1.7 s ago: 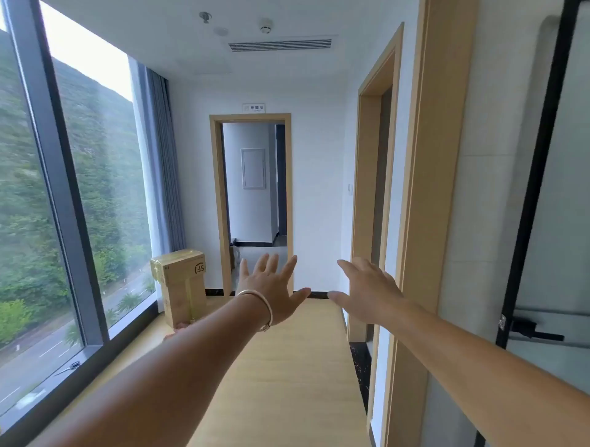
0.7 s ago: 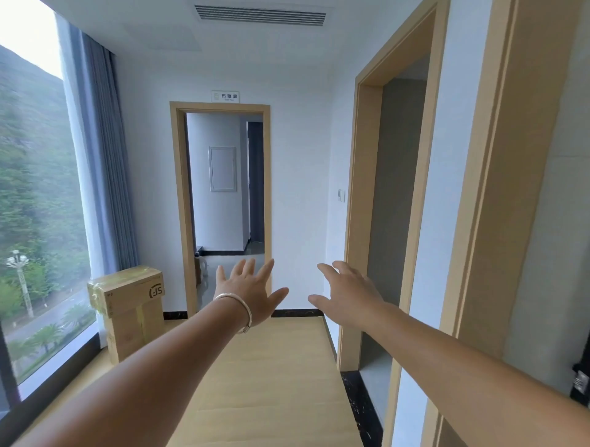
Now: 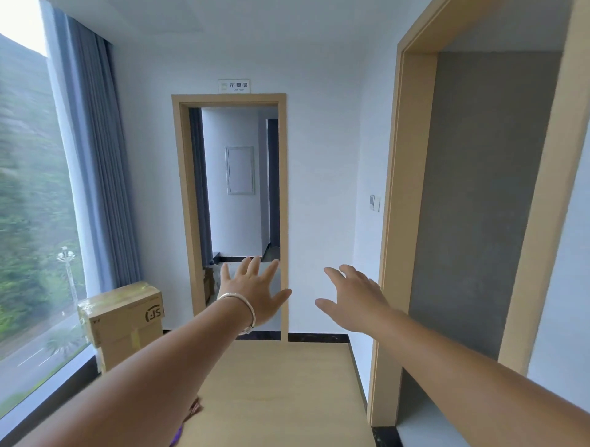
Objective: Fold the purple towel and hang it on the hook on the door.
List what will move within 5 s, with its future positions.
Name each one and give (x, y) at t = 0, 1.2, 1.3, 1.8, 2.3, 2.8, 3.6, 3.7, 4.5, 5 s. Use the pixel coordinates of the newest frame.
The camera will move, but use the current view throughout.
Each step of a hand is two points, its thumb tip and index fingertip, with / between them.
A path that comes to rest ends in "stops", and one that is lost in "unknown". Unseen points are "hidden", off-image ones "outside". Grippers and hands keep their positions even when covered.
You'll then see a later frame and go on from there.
purple towel: hidden hidden hidden hidden hidden (108, 435) (108, 435) (108, 435) (108, 435) outside
left hand: (290, 286)/(278, 255) (290, 218)/(284, 207) (291, 214)/(284, 204) (280, 215)/(275, 207) (241, 217)/(233, 211) (178, 241)/(164, 238) (150, 312)/(135, 316) (153, 330)/(137, 335) outside outside
right hand: (317, 295)/(327, 266) (298, 222)/(303, 211) (298, 218)/(303, 208) (290, 216)/(292, 209) (250, 216)/(250, 209) (193, 234)/(186, 229) (159, 298)/(149, 298) (158, 313)/(149, 314) (126, 432)/(120, 435) outside

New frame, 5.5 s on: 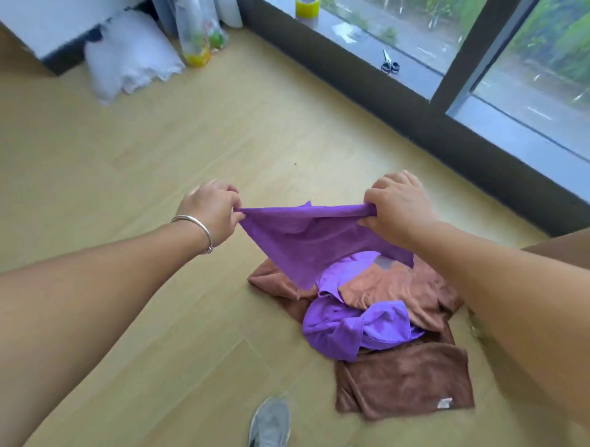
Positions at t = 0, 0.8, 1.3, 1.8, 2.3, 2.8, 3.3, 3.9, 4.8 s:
purple towel: (313, 238) (189, 337) (189, 337) (191, 341) (185, 367) (122, 446) (14, 382) outside outside
left hand: (244, 206)/(241, 207) outside outside outside outside outside outside outside outside
right hand: (359, 219)/(367, 205) outside (245, 443)/(236, 431) (243, 378)/(233, 374) (240, 399)/(241, 396) (211, 444)/outside outside outside (247, 411)/(256, 410)

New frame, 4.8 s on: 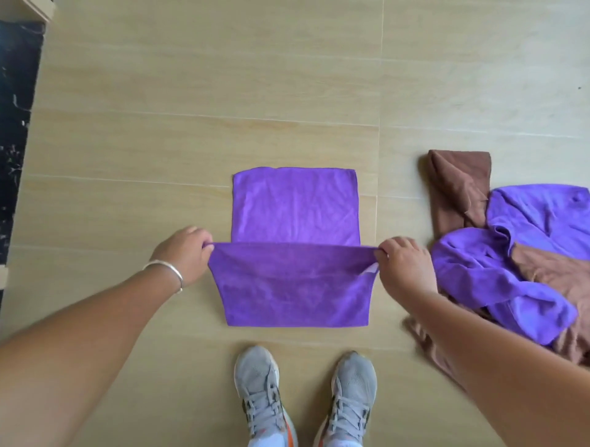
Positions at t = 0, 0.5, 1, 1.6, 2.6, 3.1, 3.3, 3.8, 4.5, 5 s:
purple towel: (295, 256) (298, 234) (298, 226) (297, 205) (272, 198) hidden hidden hidden hidden hidden
left hand: (208, 246)/(207, 249) (232, 160)/(230, 163) (275, 240)/(273, 213) (265, 266)/(267, 238) (93, 88)/(113, 65) unknown
right hand: (382, 249)/(383, 255) (359, 157)/(363, 159) (311, 231)/(311, 210) (324, 264)/(316, 237) (396, 70)/(374, 63) unknown

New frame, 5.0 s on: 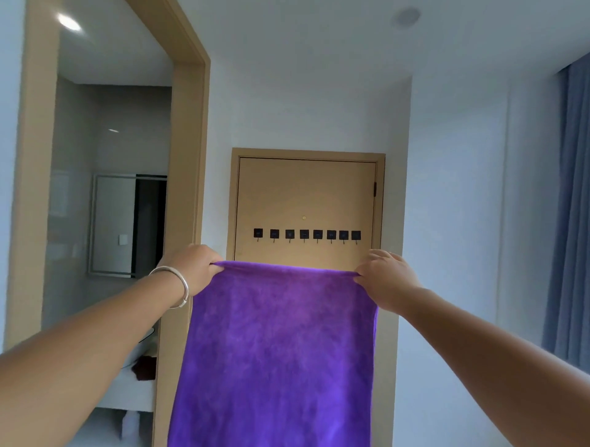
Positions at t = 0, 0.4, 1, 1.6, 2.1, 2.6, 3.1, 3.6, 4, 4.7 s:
purple towel: (278, 355) (255, 318) (267, 285) (254, 269) (252, 261) (253, 258) (255, 254) (255, 256) (255, 259) (258, 243)
left hand: (225, 259)/(219, 278) (213, 258)/(204, 273) (233, 244)/(229, 251) (233, 238)/(232, 244) (232, 237)/(235, 238) (234, 244)/(242, 242) (245, 238)/(251, 234) (249, 249)/(253, 245) (251, 252)/(252, 254) (290, 234)/(292, 229)
right hand: (353, 271)/(356, 280) (310, 263)/(314, 268) (301, 247)/(306, 255) (284, 242)/(287, 247) (278, 239)/(279, 242) (272, 240)/(264, 239) (269, 239)/(265, 235) (264, 250)/(263, 247) (263, 255)/(260, 249) (303, 241)/(302, 236)

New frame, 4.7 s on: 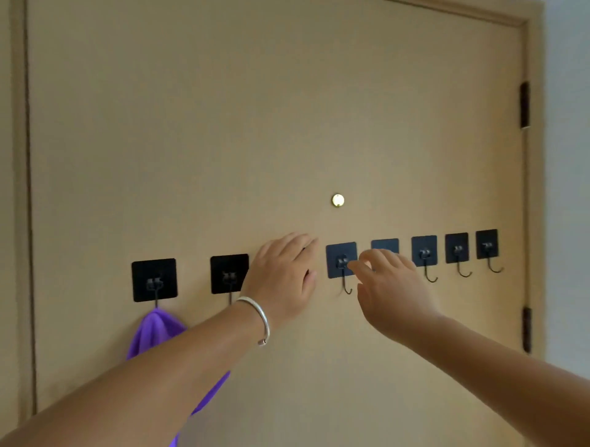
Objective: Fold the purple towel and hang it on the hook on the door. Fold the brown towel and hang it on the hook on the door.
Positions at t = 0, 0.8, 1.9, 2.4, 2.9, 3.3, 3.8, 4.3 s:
left hand: (311, 272)/(313, 246) outside unknown
right hand: (366, 293)/(357, 270) outside unknown

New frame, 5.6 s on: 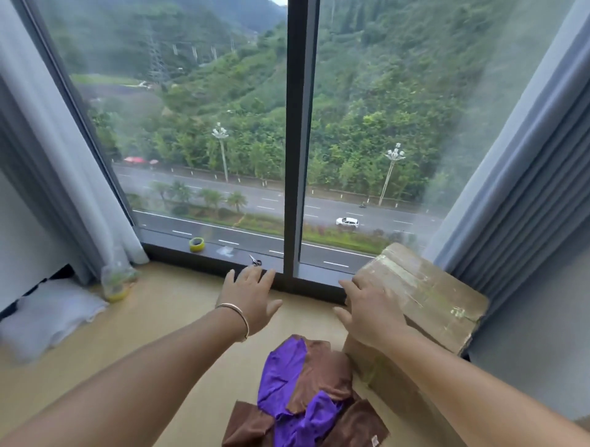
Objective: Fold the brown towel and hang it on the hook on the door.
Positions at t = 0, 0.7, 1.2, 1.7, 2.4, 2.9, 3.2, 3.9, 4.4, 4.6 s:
brown towel: (249, 426) (249, 426) (249, 426) (245, 440) (194, 408) outside outside outside outside outside
left hand: (281, 295)/(272, 262) (247, 388)/(238, 372) (238, 441)/(229, 428) outside (151, 443)/(148, 441) outside outside outside outside outside
right hand: (334, 303)/(339, 275) (283, 398)/(287, 382) (262, 435)/(262, 420) (260, 435)/(260, 436) (179, 407)/(176, 406) outside outside outside outside outside

